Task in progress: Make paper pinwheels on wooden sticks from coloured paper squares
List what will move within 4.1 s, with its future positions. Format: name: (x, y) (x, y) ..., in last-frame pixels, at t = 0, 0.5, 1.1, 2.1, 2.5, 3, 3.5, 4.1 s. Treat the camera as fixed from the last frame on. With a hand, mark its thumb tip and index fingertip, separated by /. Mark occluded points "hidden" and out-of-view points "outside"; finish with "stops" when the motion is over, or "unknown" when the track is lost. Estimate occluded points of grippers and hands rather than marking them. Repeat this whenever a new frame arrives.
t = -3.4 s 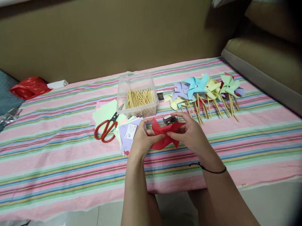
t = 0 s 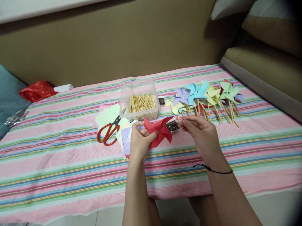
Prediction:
metal thumbtack: (179, 124) (164, 130) (163, 131) (164, 130) (164, 130) (164, 130) hidden hidden
left hand: (159, 130)/(144, 125) (160, 129)/(143, 123) (163, 129)/(145, 122) (164, 130)/(146, 122) stops
right hand: (182, 121)/(182, 119) (165, 129)/(164, 131) (165, 129)/(165, 130) (166, 129)/(166, 131) (165, 129)/(165, 131) (166, 130)/(166, 131) (164, 132)/(179, 123) (165, 132)/(180, 118)

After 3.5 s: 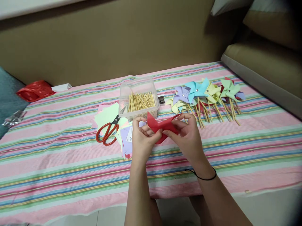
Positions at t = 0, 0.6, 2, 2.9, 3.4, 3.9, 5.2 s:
red paper pinwheel: (161, 127) (163, 130) (163, 132) (97, 140) (100, 142) (105, 141) (146, 146)
wooden stick: hidden hidden hidden hidden hidden (135, 83) (160, 137)
left hand: (164, 129)/(146, 122) (165, 130)/(148, 123) (168, 133)/(152, 122) (94, 139)/(93, 133) (95, 141)/(96, 133) (101, 138)/(100, 133) (142, 133)/(130, 111)
right hand: (164, 131)/(179, 121) (164, 132)/(180, 117) (165, 135)/(174, 120) (137, 100)/(135, 104) (133, 104)/(136, 104) (134, 90)/(135, 91) (165, 140)/(156, 135)

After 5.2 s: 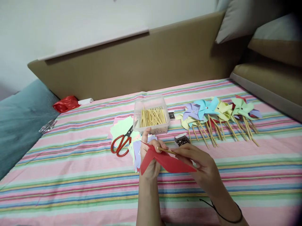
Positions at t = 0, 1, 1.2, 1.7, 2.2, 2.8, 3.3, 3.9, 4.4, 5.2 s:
red paper pinwheel: (161, 161) (163, 160) (162, 160) (163, 159) (162, 161) (163, 166) (161, 167) (161, 166) (156, 139) (147, 135)
wooden stick: (174, 153) (176, 152) (175, 153) (175, 151) (175, 154) (174, 157) (173, 158) (173, 158) (169, 152) (167, 156)
left hand: (159, 149)/(147, 127) (159, 147)/(144, 125) (159, 146)/(144, 126) (159, 147)/(143, 125) (158, 146)/(144, 126) (155, 150)/(142, 129) (154, 147)/(146, 135) (157, 147)/(147, 135) (157, 139)/(144, 132) (143, 134)/(133, 136)
right hand: (179, 157)/(170, 152) (181, 156)/(173, 149) (181, 156)/(173, 149) (182, 156)/(173, 150) (183, 156)/(175, 152) (182, 158)/(175, 154) (181, 159)/(176, 155) (181, 159)/(175, 154) (172, 159)/(167, 152) (175, 171)/(177, 175)

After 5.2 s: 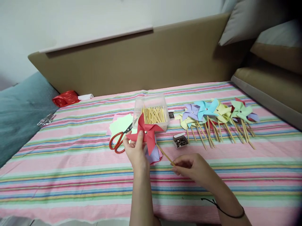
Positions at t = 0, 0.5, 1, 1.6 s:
red paper pinwheel: (146, 132) (156, 124) (158, 123) (224, 97)
wooden stick: (164, 154) (171, 145) (173, 142) (228, 121)
metal thumbtack: (146, 132) (156, 124) (158, 122) (224, 96)
left hand: (142, 130)/(132, 132) (152, 132)/(148, 134) (159, 132)/(156, 135) (167, 133)/(163, 135)
right hand: (172, 169)/(173, 172) (177, 159)/(176, 161) (180, 157)/(178, 159) (230, 132)/(226, 135)

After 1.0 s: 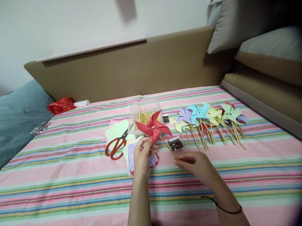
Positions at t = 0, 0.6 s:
red paper pinwheel: (153, 128) (213, 101)
wooden stick: (168, 146) (219, 124)
metal thumbtack: (153, 127) (213, 100)
left hand: (153, 138)/(151, 140) (161, 138)/(158, 140)
right hand: (175, 161)/(174, 163) (221, 134)/(218, 138)

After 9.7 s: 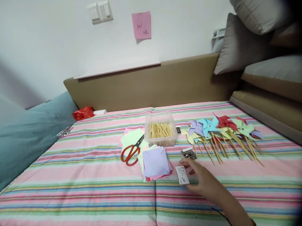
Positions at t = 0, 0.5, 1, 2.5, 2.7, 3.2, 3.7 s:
small white box: (182, 175) (191, 188) hidden (159, 158) (155, 161) (156, 159) (158, 157)
purple paper square: (156, 162) (156, 162) (156, 162) (132, 157) (134, 155) (178, 158) (191, 159)
right hand: (186, 184)/(179, 164) (197, 199)/(184, 177) unknown

